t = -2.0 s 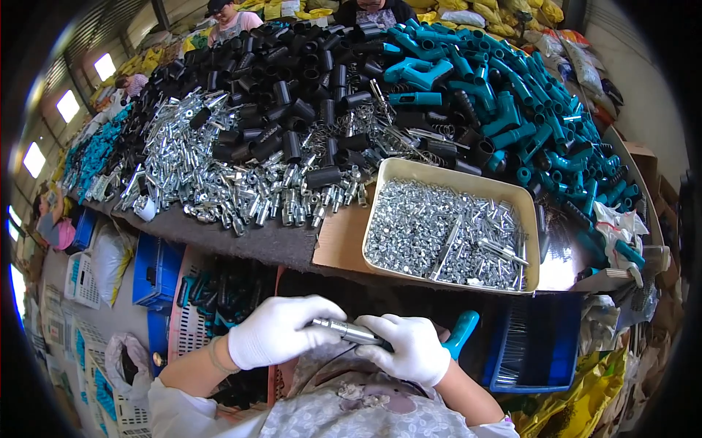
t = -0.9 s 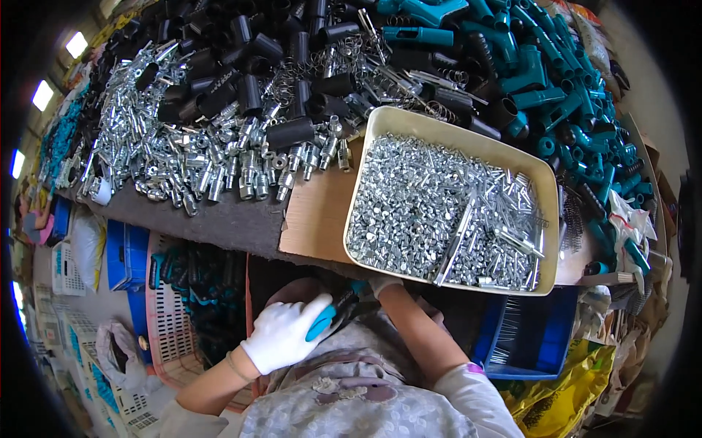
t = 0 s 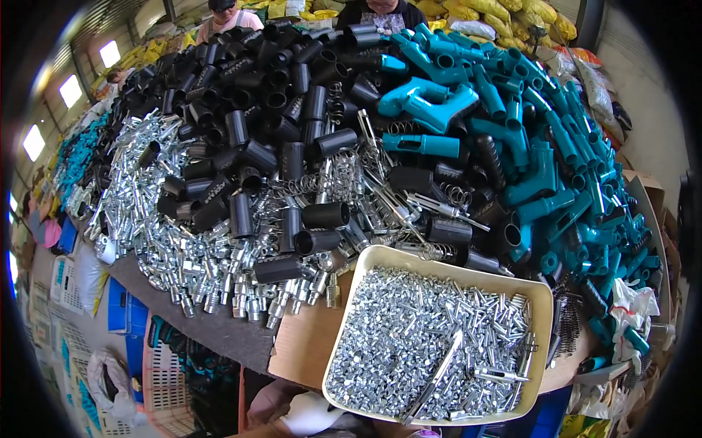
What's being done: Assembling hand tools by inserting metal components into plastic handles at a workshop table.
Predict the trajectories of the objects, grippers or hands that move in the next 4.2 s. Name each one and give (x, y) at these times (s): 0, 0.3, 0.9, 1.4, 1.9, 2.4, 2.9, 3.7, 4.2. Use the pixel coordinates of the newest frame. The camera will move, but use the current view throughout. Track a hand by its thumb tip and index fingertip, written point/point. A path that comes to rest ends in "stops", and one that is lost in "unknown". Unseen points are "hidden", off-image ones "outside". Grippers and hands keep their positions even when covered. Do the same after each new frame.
assembled teal and black nail gun: (367, 407) (373, 409) (269, 402) (165, 369) hidden hidden hidden hidden hidden
steel barrel tube: hidden hidden hidden hidden hidden hidden hidden (312, 237) (388, 420)
left hand: (352, 406)/(350, 390) (368, 397)/(358, 395) (374, 391)/(375, 384) (160, 392)/(154, 369) (216, 385)/(201, 378) (220, 351)/(216, 334) (343, 261)/(353, 242) (333, 253)/(329, 225) (344, 251)/(345, 239)
right hand: (468, 412)/(460, 405) (405, 359)/(400, 348) (382, 343)/(383, 333) (432, 362)/(420, 355) (418, 366)/(411, 361) (326, 411)/(324, 400) (441, 432)/(437, 424) (396, 384)/(350, 360) (421, 411)/(371, 376)

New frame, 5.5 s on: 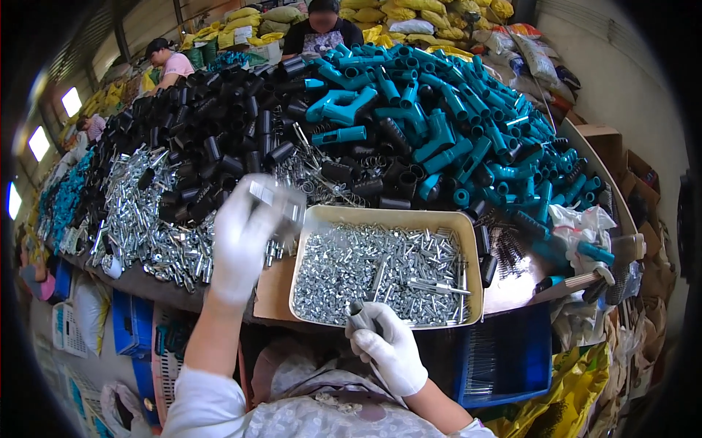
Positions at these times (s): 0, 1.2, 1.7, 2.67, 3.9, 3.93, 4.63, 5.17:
steel barrel tube: (363, 322) (257, 333) (317, 337) (339, 371) (299, 355) (294, 355) (284, 357) (290, 376)
slotted steel inner cylinder: (274, 199) (297, 349) (361, 346) (359, 367) (317, 335) (311, 335) (303, 339) (316, 367)
coil spring: hidden (368, 182) (380, 349) (367, 367) (325, 330) (319, 329) (312, 330) (327, 363)
steel firing rod: hidden hidden hidden hidden (346, 367) (342, 367) (330, 375) (385, 353)
left hand: (285, 195)/(289, 196) (256, 337)/(255, 311) (300, 342)/(303, 305) (340, 381)/(342, 364) (311, 371)/(301, 340) (305, 370)/(296, 341) (291, 369)/(288, 343) (299, 388)/(293, 364)
right hand: (353, 334)/(352, 316) (367, 187)/(378, 177) (381, 358)/(378, 337) (485, 344)/(482, 341) (345, 374)/(339, 358) (341, 375)/(335, 358) (327, 383)/(328, 375) (400, 357)/(399, 350)

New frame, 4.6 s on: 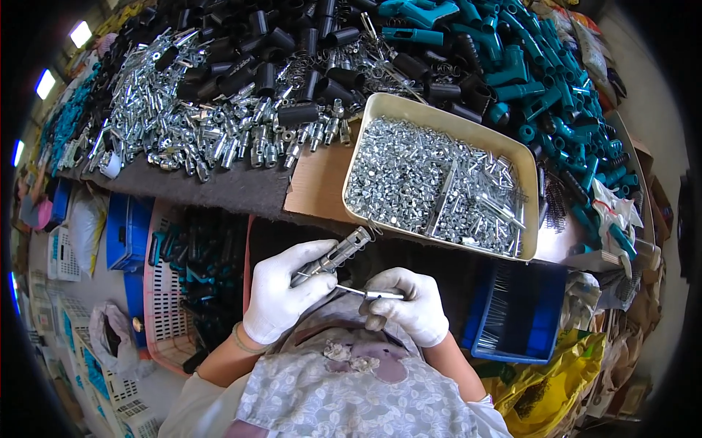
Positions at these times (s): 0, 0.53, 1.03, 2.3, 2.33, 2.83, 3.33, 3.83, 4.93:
steel barrel tube: (322, 264) (327, 290) (335, 302) (349, 289) (351, 287) (342, 297) (336, 291) (349, 286) (338, 318)
slotted steel inner cylinder: (351, 244) (362, 281) (372, 296) (378, 282) (379, 281) (370, 293) (366, 283) (381, 279) hidden
coil spring: (364, 234) (377, 276) (387, 295) (394, 280) (395, 279) (385, 293) (378, 280) (394, 278) hidden
steel firing rod: (373, 293) (441, 276) (424, 289) hidden hidden hidden hidden hidden hidden
left hand: (330, 280)/(329, 248) (334, 306)/(336, 273) (344, 313)/(348, 286) (351, 301)/(351, 276) (352, 301)/(352, 277) (342, 311)/(342, 288) (332, 308)/(330, 283) (347, 303)/(345, 278) (363, 335)/(370, 298)
right hand: (369, 303)/(370, 293) (458, 282)/(456, 274) (417, 298)/(416, 285) (402, 312)/(399, 282) (404, 312)/(401, 282) (414, 313)/(395, 286) (505, 131)/(518, 134) (522, 98)/(535, 112) (396, 324)/(389, 300)

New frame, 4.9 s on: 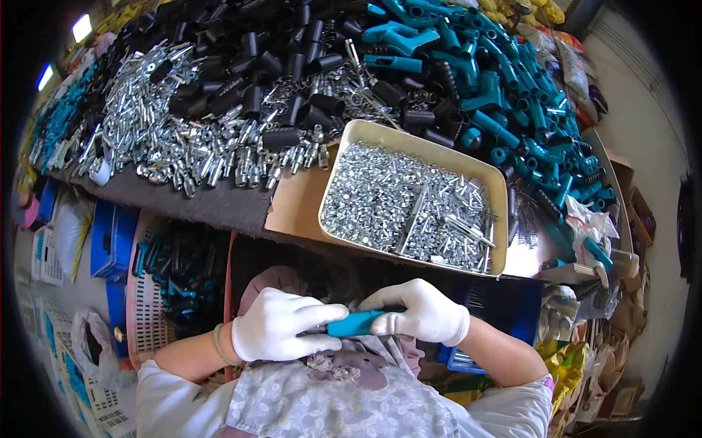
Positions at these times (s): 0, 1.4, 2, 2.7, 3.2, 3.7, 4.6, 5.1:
steel barrel tube: (315, 328) hidden hidden hidden hidden hidden hidden (281, 297)
teal slotted plastic sleeve: (356, 324) (332, 301) (339, 313) (339, 285) (340, 277) (321, 278) (317, 239) (300, 228)
left hand: (338, 345)/(344, 310) (339, 317)/(338, 283) (339, 333)/(341, 300) (320, 307)/(325, 270) (318, 296)/(326, 235) (316, 292)/(325, 231) (306, 273)/(306, 245) (291, 268)/(296, 232)
right hand: (369, 335)/(363, 314) (360, 294)/(355, 286) (346, 329)/(362, 303) (368, 187)/(373, 180) (335, 252)/(338, 243) (333, 299)/(328, 261) (379, 185)/(382, 180) (299, 248)/(322, 241)

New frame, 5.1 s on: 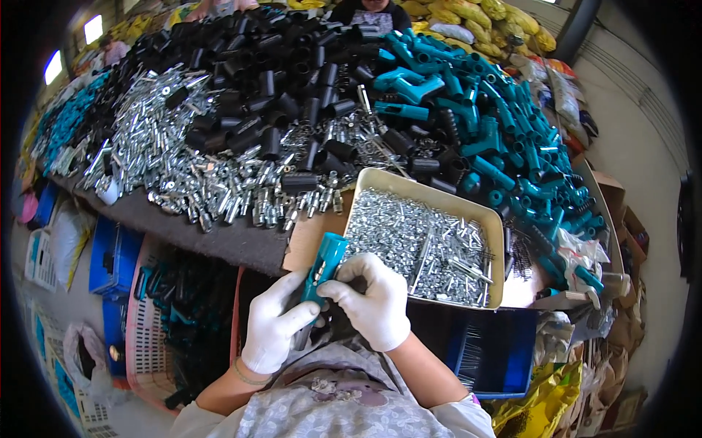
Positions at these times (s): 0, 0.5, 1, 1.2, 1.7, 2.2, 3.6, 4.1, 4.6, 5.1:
steel barrel tube: (304, 332) (329, 317) (328, 332) (325, 330) (357, 350) (373, 345) hidden hidden hidden hidden
teal slotted plastic sleeve: (324, 268) (356, 246) (349, 265) (351, 271) (386, 294) (398, 315) (379, 290) (344, 299) (324, 329) (303, 346)
black grip sleeve: hidden hidden (424, 162) (419, 155) (446, 243) (428, 280) (400, 280) (370, 286) (362, 316) (339, 343)
teal pistol-grip handle: (489, 137) (489, 137) (489, 137) (489, 137) (489, 137) (489, 137) (492, 138) (499, 159) (432, 305) (401, 345)
left hand: (315, 305)/(318, 272) (347, 278)/(351, 246) (336, 282)/(349, 270) (343, 293)/(347, 266) (377, 313)/(380, 292) (412, 309)/(403, 285) (412, 313)/(389, 264) (383, 320)/(356, 268) (354, 346)/(360, 296) (332, 371)/(342, 322)
right hand: (322, 287)/(344, 281) (342, 252)/(359, 229) (436, 168)/(429, 154) (417, 178)/(420, 162) (455, 266)/(452, 207) (429, 301)/(445, 245) (494, 133)/(508, 130) (498, 154)/(513, 133) (445, 307)/(437, 285) (392, 364)/(384, 323)

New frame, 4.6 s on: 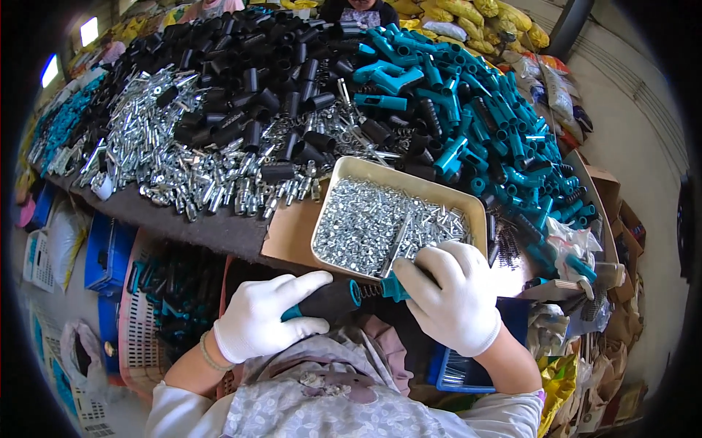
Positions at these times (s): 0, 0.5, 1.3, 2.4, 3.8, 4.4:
teal slotted plastic sleeve: (293, 312) (273, 329) (263, 315) hidden (429, 281) (419, 290)
black grip sleeve: (330, 299) (309, 327) (295, 310) (288, 333) (412, 313) (403, 328)
teal pistol-grip handle: (399, 287) (370, 329) (361, 292) (327, 325) (394, 350) (389, 367)
left hand: (325, 330)/(327, 278) (302, 355)/(312, 306) (282, 331)/(287, 295) (283, 342)/(278, 329) (400, 236)/(390, 219) (396, 224)/(388, 222)
right hand: (414, 290)/(403, 265) (363, 349)/(353, 306) (437, 289)/(391, 242) (342, 371)/(324, 351) (411, 317)/(393, 293) (428, 315)/(388, 304)

